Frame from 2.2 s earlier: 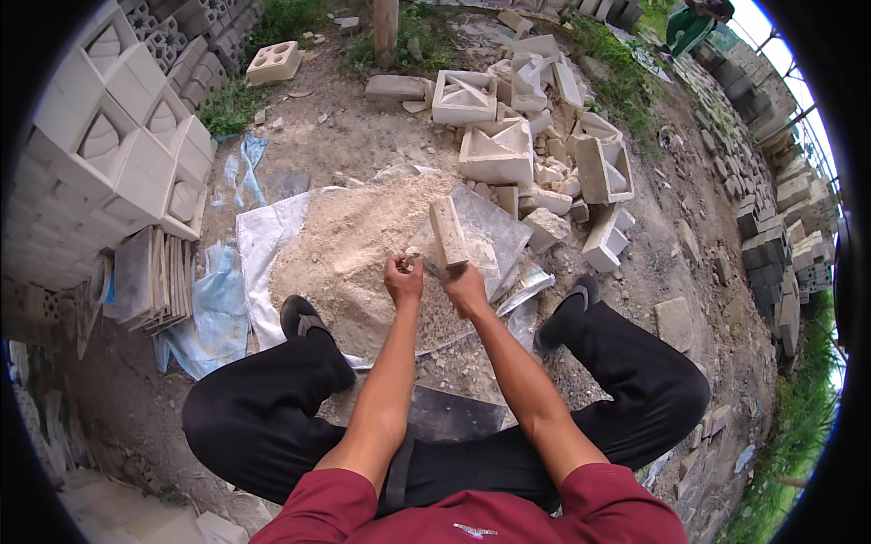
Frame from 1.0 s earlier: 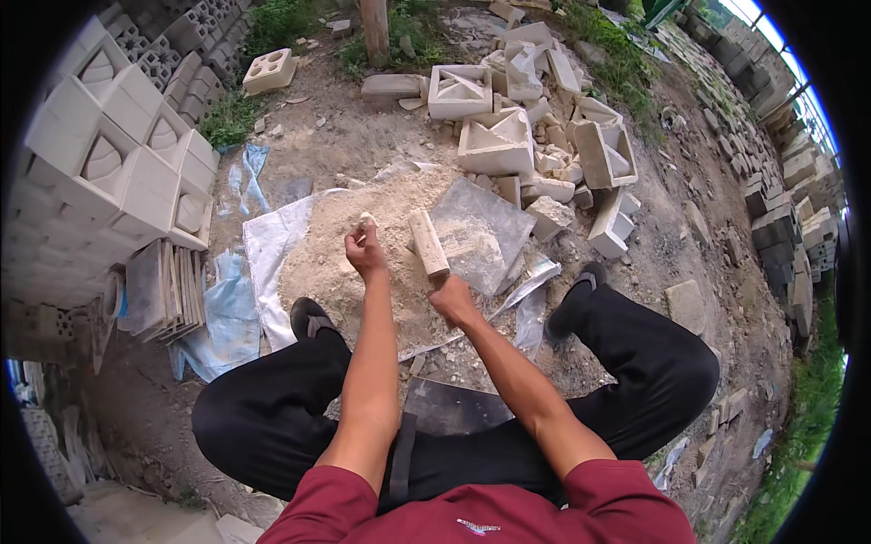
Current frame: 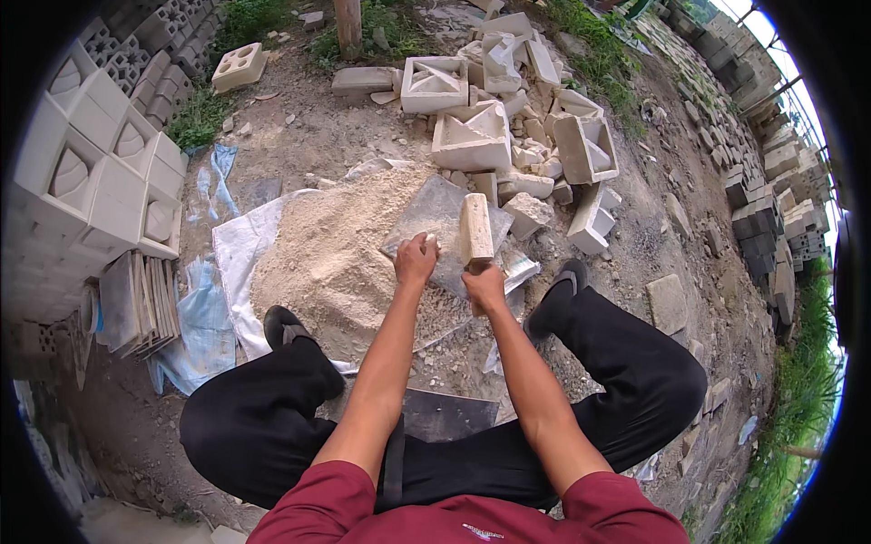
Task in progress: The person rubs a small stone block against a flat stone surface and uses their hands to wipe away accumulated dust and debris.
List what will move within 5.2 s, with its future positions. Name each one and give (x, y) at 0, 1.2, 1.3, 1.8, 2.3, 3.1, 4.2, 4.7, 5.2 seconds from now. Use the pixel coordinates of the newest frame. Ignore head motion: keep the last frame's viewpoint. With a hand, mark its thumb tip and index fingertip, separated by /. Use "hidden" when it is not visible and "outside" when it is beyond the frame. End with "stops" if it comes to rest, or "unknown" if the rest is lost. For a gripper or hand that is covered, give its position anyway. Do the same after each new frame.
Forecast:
wooden block mallet: (475, 231) (463, 231) (456, 227) (463, 223) (448, 217) (449, 220) (459, 232) (451, 231) (448, 225)
small pale stone piece: (430, 239) (438, 247) (435, 248) (432, 248) (421, 247) (422, 248) (426, 248) (417, 250) (414, 252)
left hand: (433, 243)/(423, 232) (437, 255)/(436, 243) (432, 256)/(431, 245) (430, 255)/(425, 243) (422, 254)/(413, 247) (427, 256)/(416, 253) (431, 254)/(418, 251) (422, 254)/(407, 253) (418, 255)/(401, 252)
right hand: (467, 271)/(478, 268) (457, 275)/(462, 270) (454, 274)/(460, 270) (456, 268)/(463, 262) (445, 264)/(455, 257) (446, 262)/(457, 262) (458, 270)/(470, 267) (449, 273)/(462, 272) (450, 269)/(464, 268)

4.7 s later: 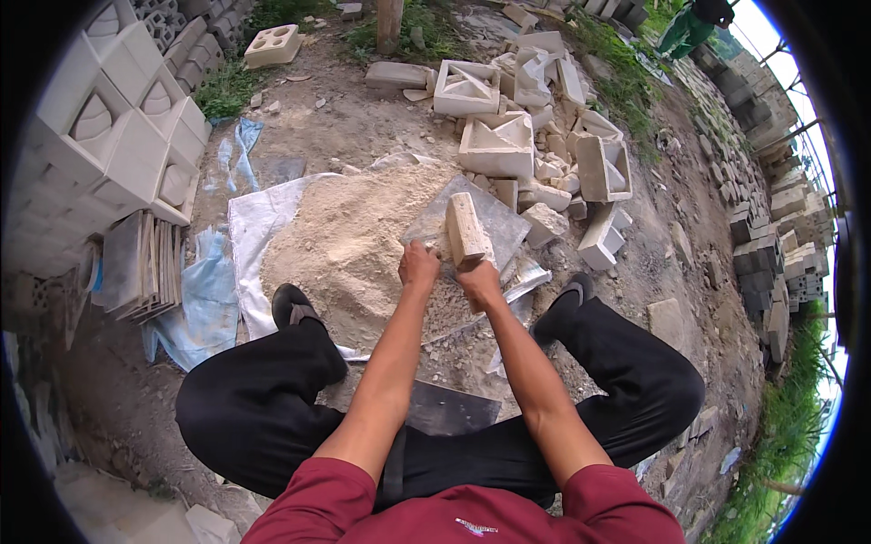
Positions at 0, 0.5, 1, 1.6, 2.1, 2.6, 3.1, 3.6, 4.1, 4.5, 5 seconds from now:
wooden block mallet: (465, 231) (464, 225) (466, 258) (489, 254) (484, 257) (494, 230) (466, 228) (469, 217) (466, 208) (475, 203) (460, 201)
right hand: (460, 272)/(472, 272) (462, 268)/(475, 269) (470, 304)/(489, 299) (488, 304)/(511, 291) (488, 308)/(508, 292) (478, 275)/(484, 274) (467, 276)/(483, 271) (466, 261)/(482, 259) (460, 253)/(476, 250) (468, 241)/(482, 249) (452, 241)/(467, 244)

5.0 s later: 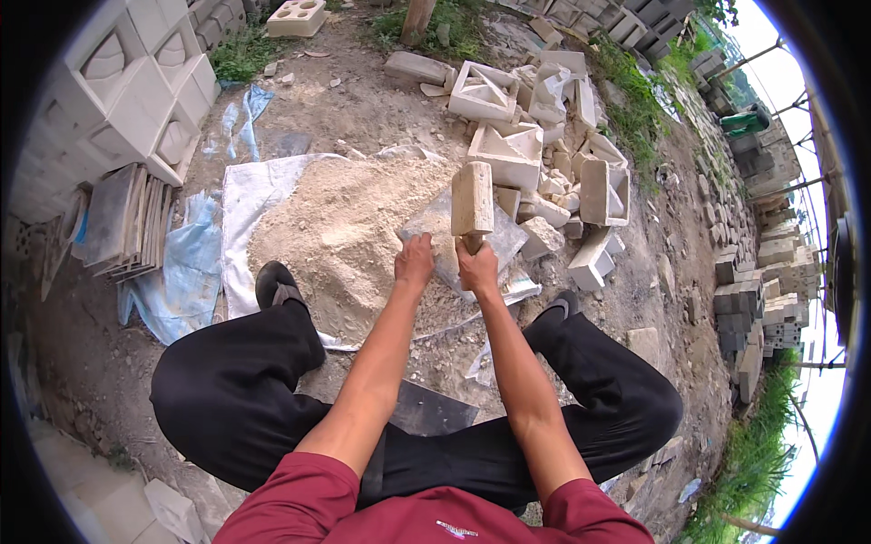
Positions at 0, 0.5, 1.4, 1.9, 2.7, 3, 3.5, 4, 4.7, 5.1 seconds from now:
wooden block mallet: (471, 203) (469, 212) (455, 228) (456, 233) (425, 233) (485, 219) (418, 243) (464, 248) (468, 229) (443, 221)
small pale stone piece: (429, 245) (425, 244) (422, 244) (426, 243) (370, 210) (378, 205) (384, 202) (382, 212) (390, 218) (376, 216)
left hand: (432, 251)/(427, 241) (429, 251)/(420, 239) (427, 248)/(416, 239) (430, 249)/(423, 238) (379, 206)/(367, 201) (389, 198)/(378, 194) (383, 196)/(373, 196) (380, 212)/(372, 213) (388, 215)/(381, 217) (377, 212)/(371, 214)
right hand: (457, 241)/(469, 247) (452, 250)/(466, 260) (449, 267)/(464, 270) (450, 271)/(469, 271) (417, 275)/(437, 280) (471, 257)/(488, 265) (423, 292)/(442, 284) (459, 295)/(480, 290) (459, 272)/(476, 272) (435, 263)/(449, 263)

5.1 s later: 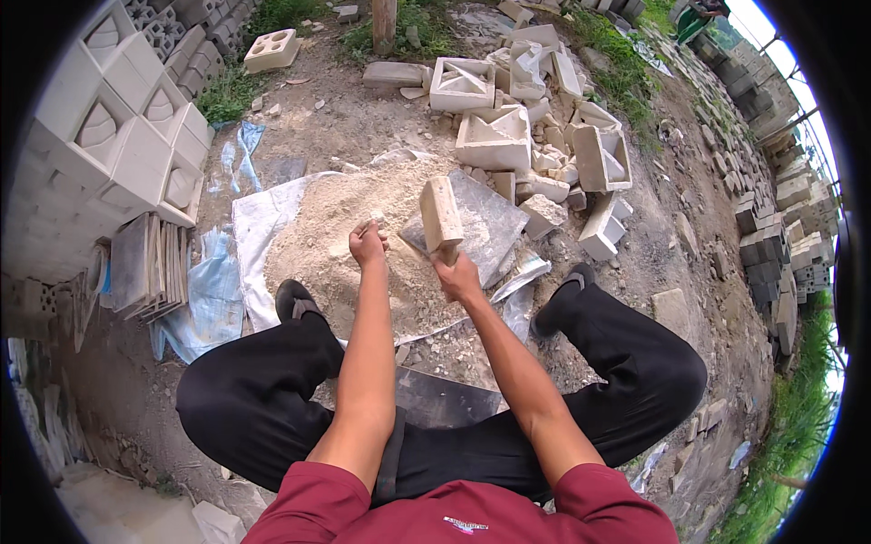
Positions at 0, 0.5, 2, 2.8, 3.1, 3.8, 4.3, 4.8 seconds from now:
wooden block mallet: (441, 216) (491, 225) (476, 226) (463, 214) (475, 206) (470, 230) (464, 227) (476, 236)
small pale stone piece: (377, 223) (457, 240) (453, 244) (448, 250) (449, 248) (448, 252) (439, 233) (451, 237)
left hand: (376, 219)/(372, 222) (456, 244)/(448, 242) (451, 247)/(447, 249) (448, 251)/(444, 246) (447, 250)/(444, 248) (445, 255)/(449, 248) (425, 222)/(441, 223) (430, 227)/(442, 228)
right hand: (439, 258)/(455, 255) (483, 270)/(492, 264) (478, 268)/(488, 259) (463, 261)/(476, 252) (468, 256)/(483, 247) (467, 274)/(481, 266) (461, 272)/(473, 267) (465, 277)/(479, 271)

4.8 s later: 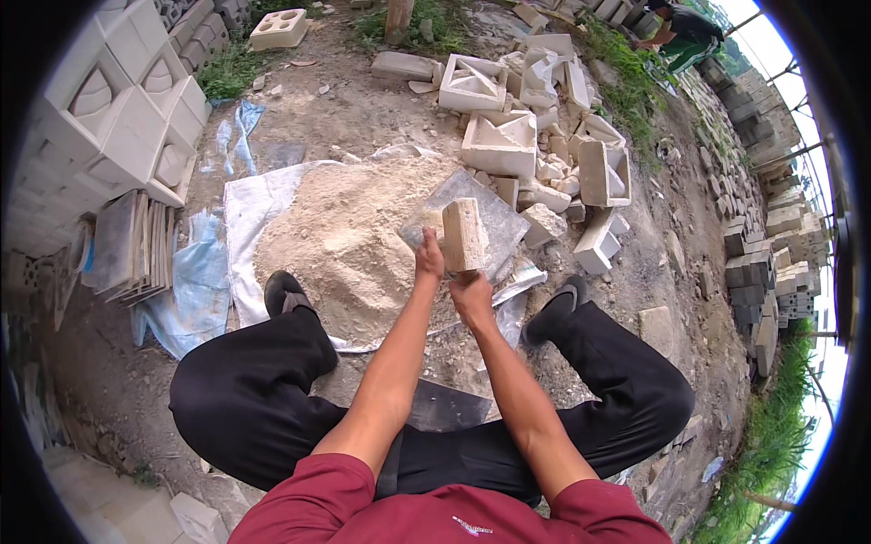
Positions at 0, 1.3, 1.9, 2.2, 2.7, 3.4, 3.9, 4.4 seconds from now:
wooden block mallet: (464, 237) (484, 235) (504, 213) (501, 231) (481, 242) (502, 240) (463, 225) (460, 219)
small pale stone piece: (437, 235) (444, 237) (466, 248) (463, 246) (459, 241) (452, 235) (416, 222) (425, 239)
left hand: (417, 224)/(427, 226) (445, 247)/(439, 235) (468, 258)/(466, 246) (467, 259)/(465, 245) (442, 252)/(446, 233) (455, 244)/(462, 236) (421, 223)/(412, 220) (426, 237)/(418, 234)
right hand: (450, 278)/(465, 273) (469, 274)/(479, 282) (486, 257)/(498, 257) (483, 272)/(498, 272) (471, 285)/(489, 279) (487, 279)/(494, 288) (451, 271)/(466, 266) (448, 269)/(466, 261)

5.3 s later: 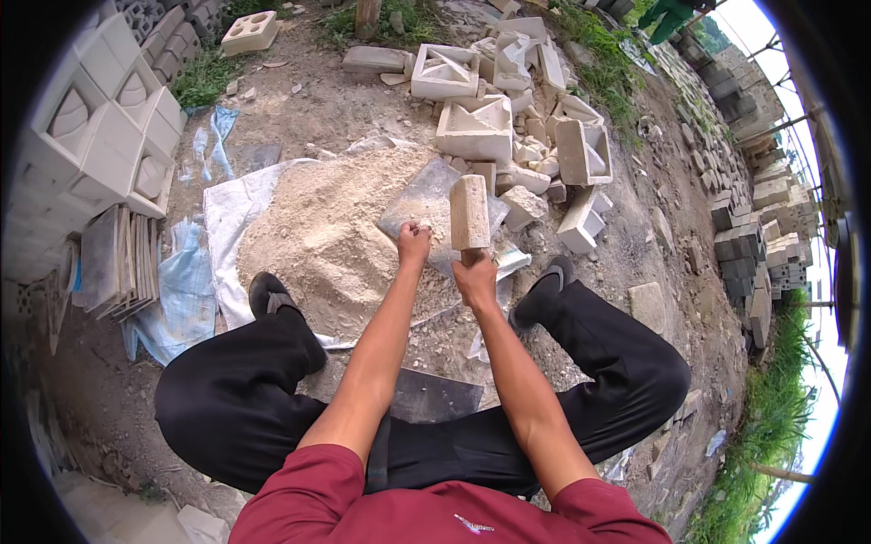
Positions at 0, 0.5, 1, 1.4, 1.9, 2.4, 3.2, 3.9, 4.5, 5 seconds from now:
wooden block mallet: (470, 215) (441, 206) (432, 212) (439, 208) (438, 201) (474, 205) (484, 209) (414, 199) (470, 218) (440, 208)
small pale stone piece: (423, 224) (412, 229) (399, 220) (397, 211) (393, 217) (374, 211) (352, 224) (339, 230) (431, 225) (420, 222)
left hand: (426, 222)/(420, 221) (419, 228)/(410, 225) (404, 217)/(397, 217) (398, 209)/(392, 209) (388, 211)/(388, 212) (377, 212)/(366, 212) (357, 216)/(349, 216) (348, 220)/(338, 220) (432, 227)/(425, 217) (421, 220)/(421, 218)
right hand: (458, 260)/(475, 254) (437, 248)/(453, 247) (437, 258)/(452, 251) (439, 255)/(454, 247) (435, 249)/(449, 243) (459, 251)/(474, 251) (468, 255)/(488, 250) (416, 245)/(432, 239) (458, 258)/(471, 265) (436, 254)/(452, 248)

